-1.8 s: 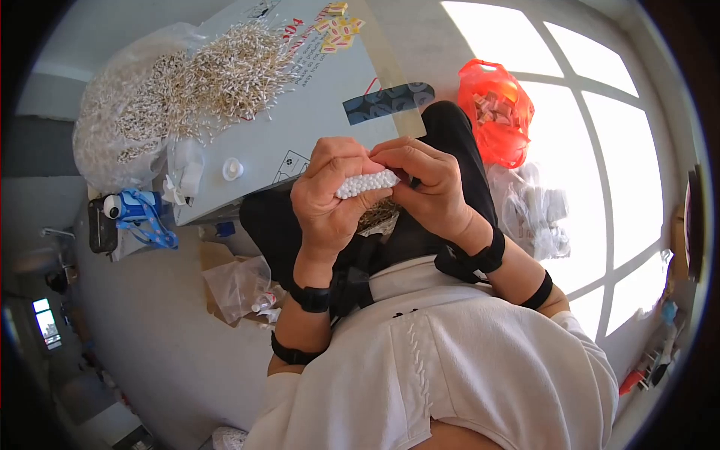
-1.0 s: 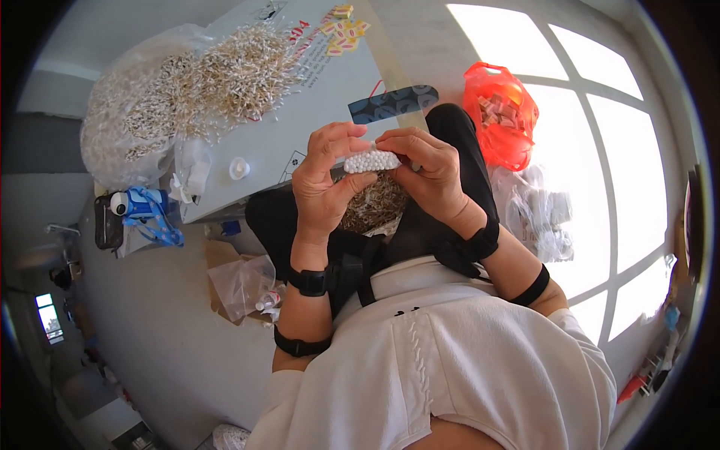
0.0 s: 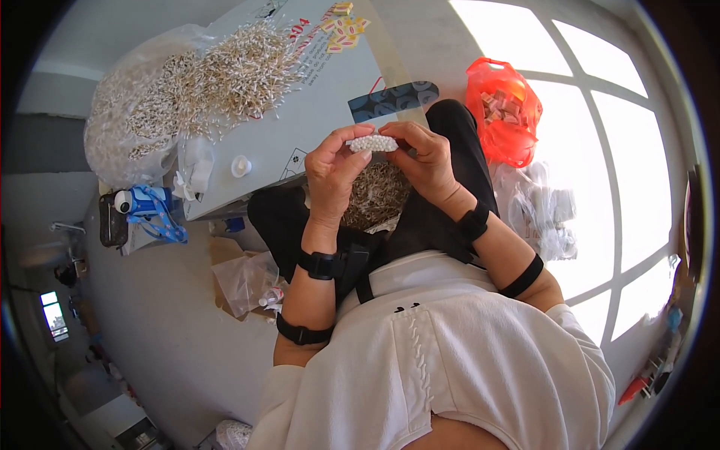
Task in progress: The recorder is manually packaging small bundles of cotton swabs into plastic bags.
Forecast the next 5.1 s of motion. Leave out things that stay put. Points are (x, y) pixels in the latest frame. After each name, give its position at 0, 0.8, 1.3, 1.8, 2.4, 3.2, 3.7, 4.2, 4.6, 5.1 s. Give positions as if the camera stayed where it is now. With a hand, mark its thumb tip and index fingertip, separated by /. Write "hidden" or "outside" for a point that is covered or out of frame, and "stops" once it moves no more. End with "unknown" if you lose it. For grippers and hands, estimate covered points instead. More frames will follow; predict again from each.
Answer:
small clear packet of cotton swabs with yellow label: (372, 144) (376, 144) (373, 147) (372, 146) (378, 150) (370, 158) (372, 162) stops
left hand: (365, 153)/(369, 132) (370, 154)/(366, 135) (377, 157)/(372, 136) (377, 158)/(372, 137) (355, 159)/(348, 125) (379, 167)/(365, 145) (393, 174)/(379, 148) (390, 181)/(379, 154) (382, 177)/(370, 150) (373, 175)/(359, 153)
right hand: (388, 152)/(386, 134) (382, 153)/(379, 136) (381, 156)/(377, 138) (380, 154)/(377, 138) (386, 138)/(386, 130) (381, 166)/(378, 144) (381, 165)/(382, 143) (391, 168)/(389, 150) (386, 170)/(383, 152) (386, 171)/(384, 152)

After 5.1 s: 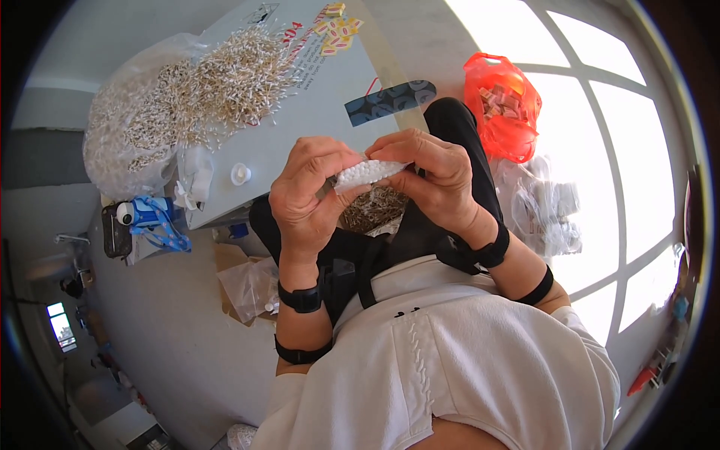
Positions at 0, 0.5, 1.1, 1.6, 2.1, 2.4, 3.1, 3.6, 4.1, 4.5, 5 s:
small clear packet of cotton swabs with yellow label: (369, 173) (368, 180) (367, 145) (348, 158) (365, 158) (371, 160) (374, 161) (375, 163) (366, 157) (366, 151) (371, 151)
left hand: (371, 182)/(355, 161) (379, 181)/(365, 161) (353, 177)/(339, 131) (362, 160)/(344, 140) (372, 166)/(354, 141) (377, 167)/(362, 140) (373, 167)/(355, 140) (372, 170)/(363, 147) (366, 168)/(357, 145) (352, 159)/(348, 140) (351, 159)/(354, 146)
right hand: (384, 177)/(381, 158) (382, 180)/(383, 161) (397, 170)/(392, 151) (399, 174)/(393, 139) (379, 168)/(374, 138) (382, 170)/(379, 144) (382, 171)/(386, 143) (386, 176)/(387, 144) (376, 170)/(381, 146) (373, 163)/(380, 149) (371, 163)/(381, 150)

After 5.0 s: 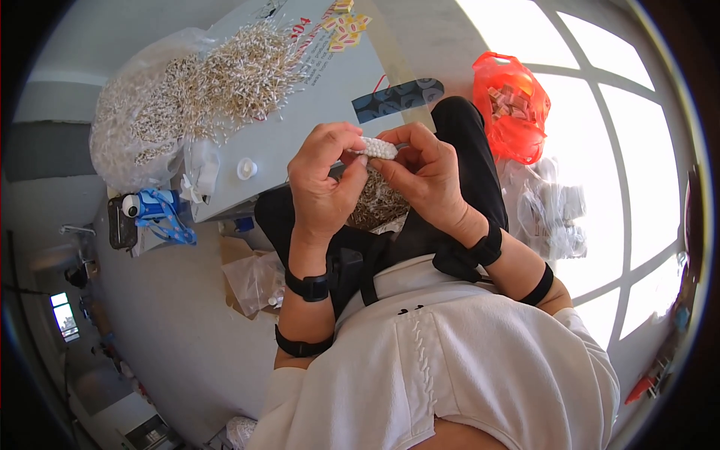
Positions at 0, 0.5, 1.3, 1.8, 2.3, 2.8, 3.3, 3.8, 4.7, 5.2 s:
left hand: (356, 157)/(359, 144) (356, 159)/(358, 146) (378, 148)/(372, 126) (359, 132)/(369, 128) (356, 132)/(367, 128) (357, 133)/(369, 128) (369, 144)/(370, 128) (368, 144)/(371, 130) (371, 149)/(365, 129) (375, 144)/(370, 127)
right hand: (376, 161)/(386, 148) (381, 163)/(389, 145) (385, 157)/(389, 132) (387, 152)/(391, 132) (390, 152)/(388, 131) (390, 150)/(389, 133) (390, 151)/(389, 133) (390, 153)/(392, 135) (390, 147)/(391, 131) (386, 150)/(382, 130)

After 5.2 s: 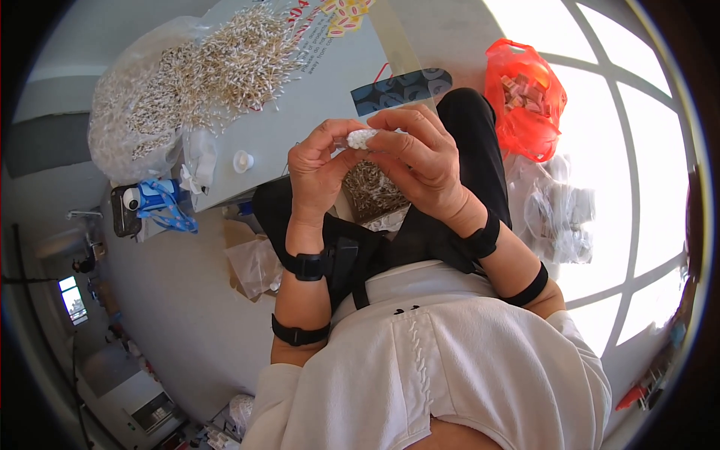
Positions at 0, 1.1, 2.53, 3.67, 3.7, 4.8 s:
small clear packet of cotton swabs with yellow label: (363, 139) (386, 129) (382, 125) (374, 125) stops
left hand: (368, 148)/(363, 129) (333, 127)/(337, 125) (378, 122)/(380, 128) (374, 112)/(371, 124) stops
right hand: (379, 156)/(374, 138) (414, 114)/(414, 113) (387, 121)/(389, 127) (378, 131)/(378, 128) (378, 132)/(378, 128) (378, 125)/(377, 125)

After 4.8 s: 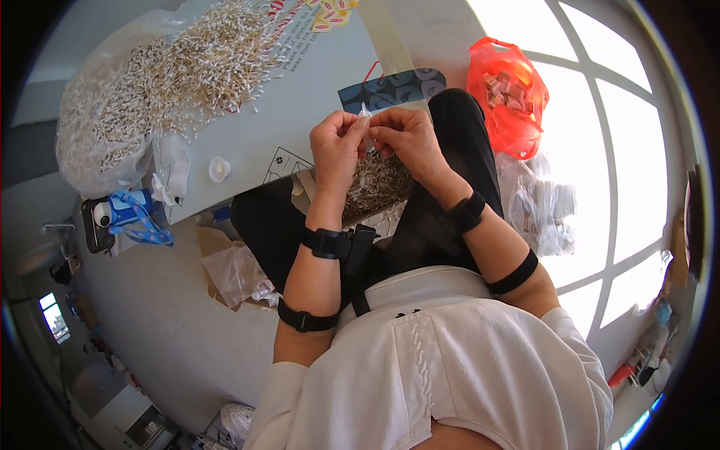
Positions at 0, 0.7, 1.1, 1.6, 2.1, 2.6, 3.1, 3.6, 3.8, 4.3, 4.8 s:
small clear packet of cotton swabs with yellow label: (367, 127) (363, 128) (363, 127) (363, 126) (363, 127) (365, 129) (363, 132) (363, 127) (376, 130) (319, 116) (324, 131)
left hand: (365, 117)/(365, 126) (361, 116)/(363, 126) (359, 115)/(361, 127) (359, 115)/(362, 125) (361, 114)/(362, 125) (363, 116)/(362, 127) (347, 123)/(346, 132) (370, 126)/(362, 129) (381, 135)/(367, 136) (319, 122)/(309, 124) (318, 131)/(302, 134)
right hand: (370, 129)/(368, 128) (368, 131)/(370, 133) (366, 130)/(368, 131) (368, 129)/(370, 133) (366, 128)/(369, 132) (367, 117)/(375, 129) (373, 120)/(376, 132) (365, 117)/(367, 129) (373, 120)/(379, 131) (326, 107)/(341, 119) (319, 121)/(338, 137)

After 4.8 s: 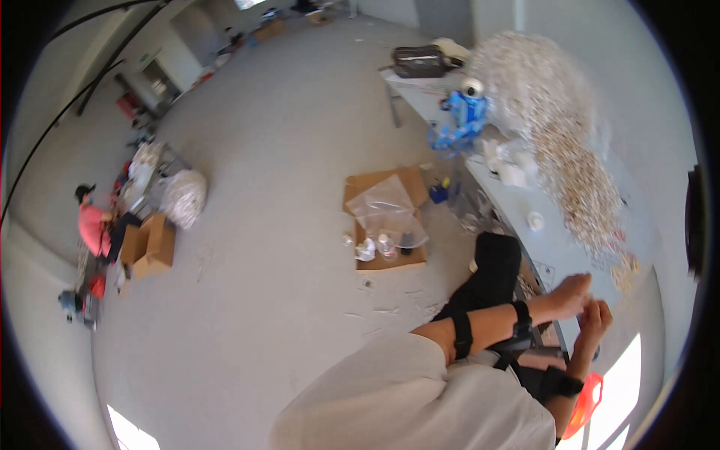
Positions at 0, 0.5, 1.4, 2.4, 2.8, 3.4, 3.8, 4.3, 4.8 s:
small clear packet of cotton swabs with yellow label: (587, 301) (600, 306) (601, 311) (601, 313) (601, 315) (601, 317) (608, 319) (612, 323) (612, 327)
left hand: (584, 297)/(582, 289) (588, 279)/(584, 278) (597, 298)/(598, 302) (593, 302)/(592, 299) (595, 302)/(592, 301) (592, 301)/(592, 293) (599, 301)/(602, 290) (608, 302)/(613, 296) (610, 310)/(619, 302)
right hand: (594, 298)/(587, 311) (604, 329)/(610, 329) (593, 334)/(609, 336) (594, 330)/(617, 330) (593, 330)/(617, 330) (601, 330)/(618, 334) (607, 337)/(620, 338) (614, 340)/(617, 339) (612, 344)/(616, 339)

